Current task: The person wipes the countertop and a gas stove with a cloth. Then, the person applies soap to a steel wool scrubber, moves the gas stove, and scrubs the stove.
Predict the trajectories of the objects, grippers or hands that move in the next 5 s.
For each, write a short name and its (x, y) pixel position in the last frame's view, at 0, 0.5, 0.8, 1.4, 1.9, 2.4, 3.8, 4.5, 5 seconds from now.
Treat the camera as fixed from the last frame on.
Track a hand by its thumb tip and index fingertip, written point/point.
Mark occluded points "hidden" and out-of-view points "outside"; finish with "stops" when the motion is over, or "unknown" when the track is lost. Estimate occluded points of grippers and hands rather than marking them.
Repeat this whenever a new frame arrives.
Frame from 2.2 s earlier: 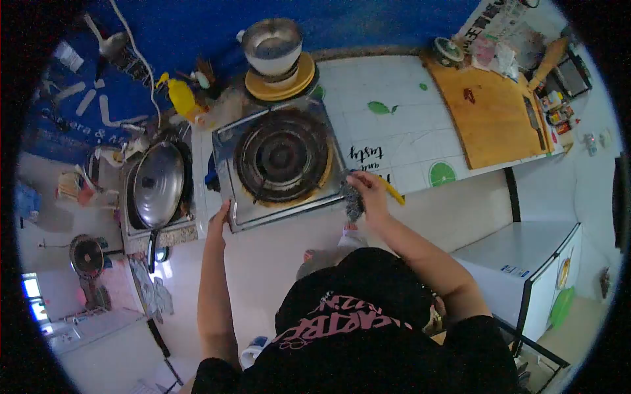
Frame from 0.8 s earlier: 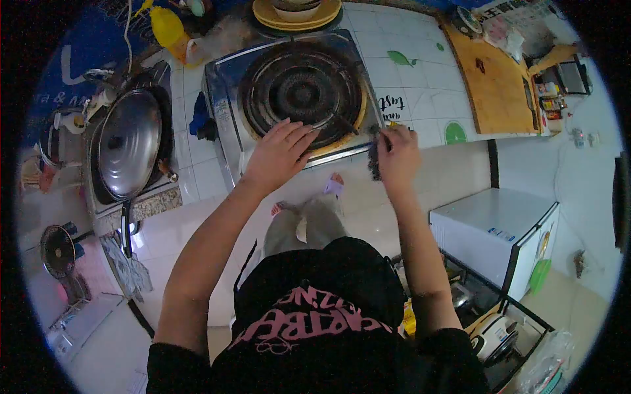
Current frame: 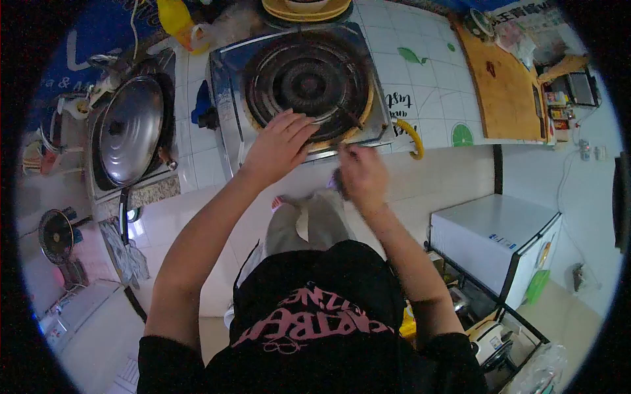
steel wool scrubber: (339, 177) (342, 180) (384, 154) (386, 157) (384, 152) (377, 153) (373, 140) (372, 151) (374, 139)
right hand: (347, 162)/(342, 149) (348, 167)/(344, 150) (391, 135)/(389, 126) (388, 134)/(389, 131) (388, 132)/(390, 130) (383, 128)/(384, 127) (378, 142)/(372, 134) (374, 149)/(368, 141) (378, 138)/(374, 125)

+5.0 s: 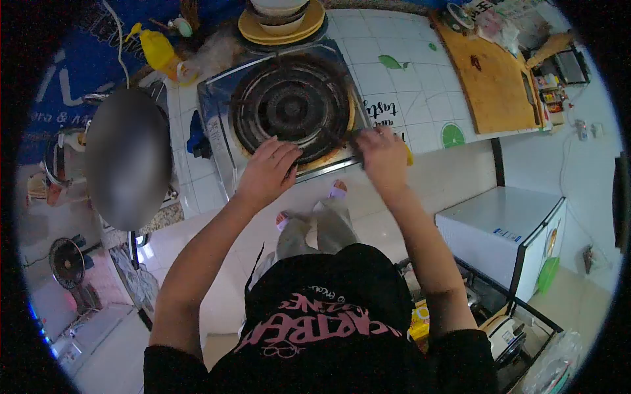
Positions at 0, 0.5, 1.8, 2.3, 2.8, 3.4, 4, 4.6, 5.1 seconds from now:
steel wool scrubber: (359, 153) (348, 160) (372, 128) (370, 124) (371, 177) (359, 182) (365, 112) (374, 126) (369, 111)
right hand: (363, 152)/(358, 139) (354, 164)/(347, 154) (374, 114)/(366, 106) (371, 109)/(362, 101) (378, 163)/(371, 148) (364, 166)/(360, 157) (362, 96)/(355, 91) (371, 114)/(360, 108) (366, 105)/(355, 99)

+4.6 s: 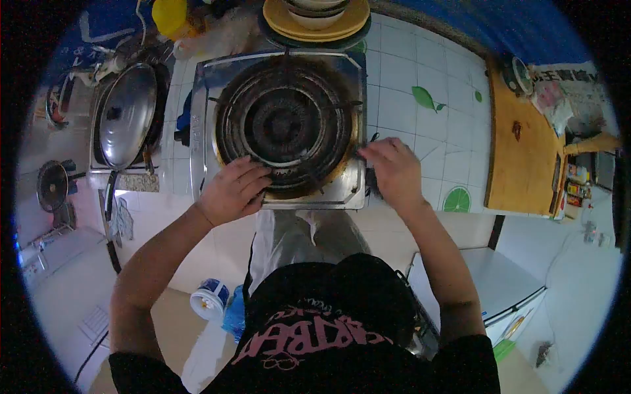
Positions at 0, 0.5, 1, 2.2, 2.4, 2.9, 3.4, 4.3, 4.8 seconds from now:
steel wool scrubber: (371, 173) (371, 155) (384, 106) (372, 104) (375, 101) (389, 106) (381, 88) (381, 94) (364, 82)
right hand: (372, 159)/(363, 147) (370, 147)/(360, 135) (384, 81)/(376, 72) (355, 75)/(355, 71) (361, 75)/(361, 74) (363, 80)/(360, 76) (362, 63)/(362, 60) (363, 67)/(369, 66) (351, 53)/(356, 51)

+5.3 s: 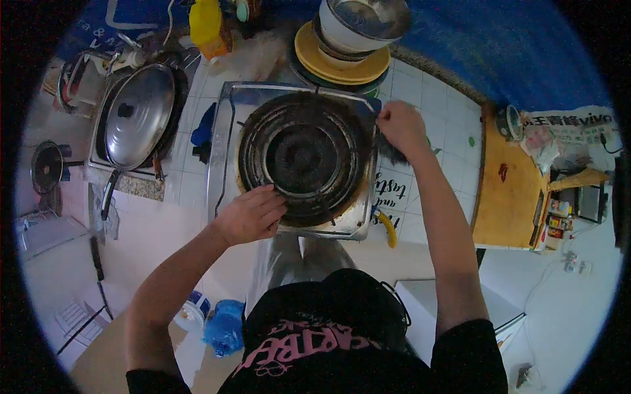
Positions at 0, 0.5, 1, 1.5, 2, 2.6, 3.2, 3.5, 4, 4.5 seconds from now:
stainless steel gas stove: (299, 161) (296, 161) (296, 160) (377, 219) (445, 266) (415, 282) (411, 279) (415, 274) (417, 270) (415, 257)
steel wool scrubber: (389, 148) (377, 195) (375, 201) (441, 270) (467, 309) (444, 321) (442, 318) (451, 317) (453, 312) (460, 310)
left hand: (275, 224)/(282, 209) (201, 175)/(200, 171) (212, 157)/(218, 162) (297, 216)/(284, 201) (420, 265)/(397, 239) (387, 274)/(376, 265) (373, 277)/(362, 260) (364, 279)/(359, 268) (374, 278)/(367, 264) (378, 274)/(365, 258)
right hand: (382, 116)/(384, 117) (380, 168)/(370, 170) (371, 170)/(363, 171) (446, 247)/(433, 238) (477, 294)/(469, 284) (455, 306)/(443, 301) (453, 302)/(445, 295) (462, 302)/(453, 296) (466, 297)/(455, 291) (465, 297)/(463, 297)

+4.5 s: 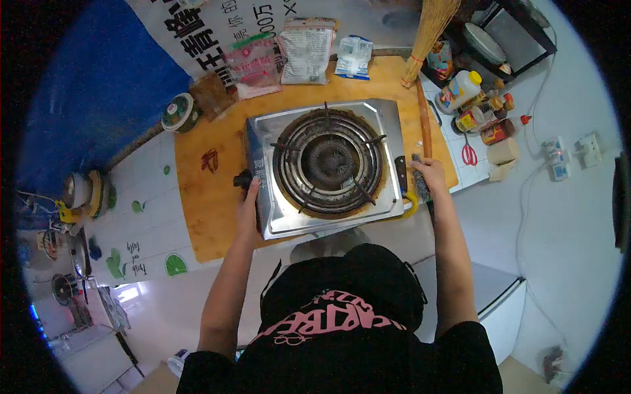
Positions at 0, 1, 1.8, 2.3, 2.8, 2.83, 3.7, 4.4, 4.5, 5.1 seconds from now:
steel wool scrubber: (421, 180) (398, 148) (392, 136) (395, 149) (400, 160) (400, 159) (393, 145) (400, 152) (391, 132) (374, 120)
left hand: (255, 181)/(258, 185) (378, 166)/(376, 132) (378, 170)/(374, 133) stops
right hand: (408, 161)/(412, 166) (391, 130)/(391, 124) (382, 116)/(383, 114) (383, 129)/(385, 129) (388, 143)/(390, 142) (386, 136)/(388, 135) (376, 120)/(378, 121) (383, 132)/(385, 131) (376, 119)/(379, 119) (358, 101)/(356, 101)

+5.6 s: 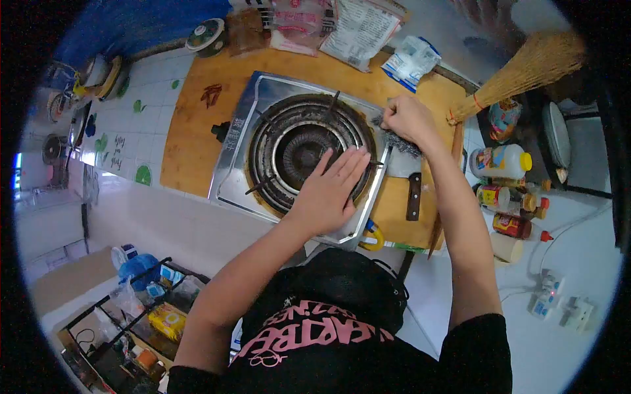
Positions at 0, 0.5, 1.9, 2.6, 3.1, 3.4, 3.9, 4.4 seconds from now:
steel wool scrubber: (397, 141) (393, 138) (392, 151) (394, 159) (382, 139) (395, 138) (390, 129) (367, 105)
right hand: (388, 116)/(388, 116) (385, 114)/(387, 114) (381, 123)/(383, 124) (381, 127)/(385, 128) (370, 115)/(375, 112) (379, 113)/(383, 111) (377, 112)/(378, 111) (346, 88)/(344, 85)

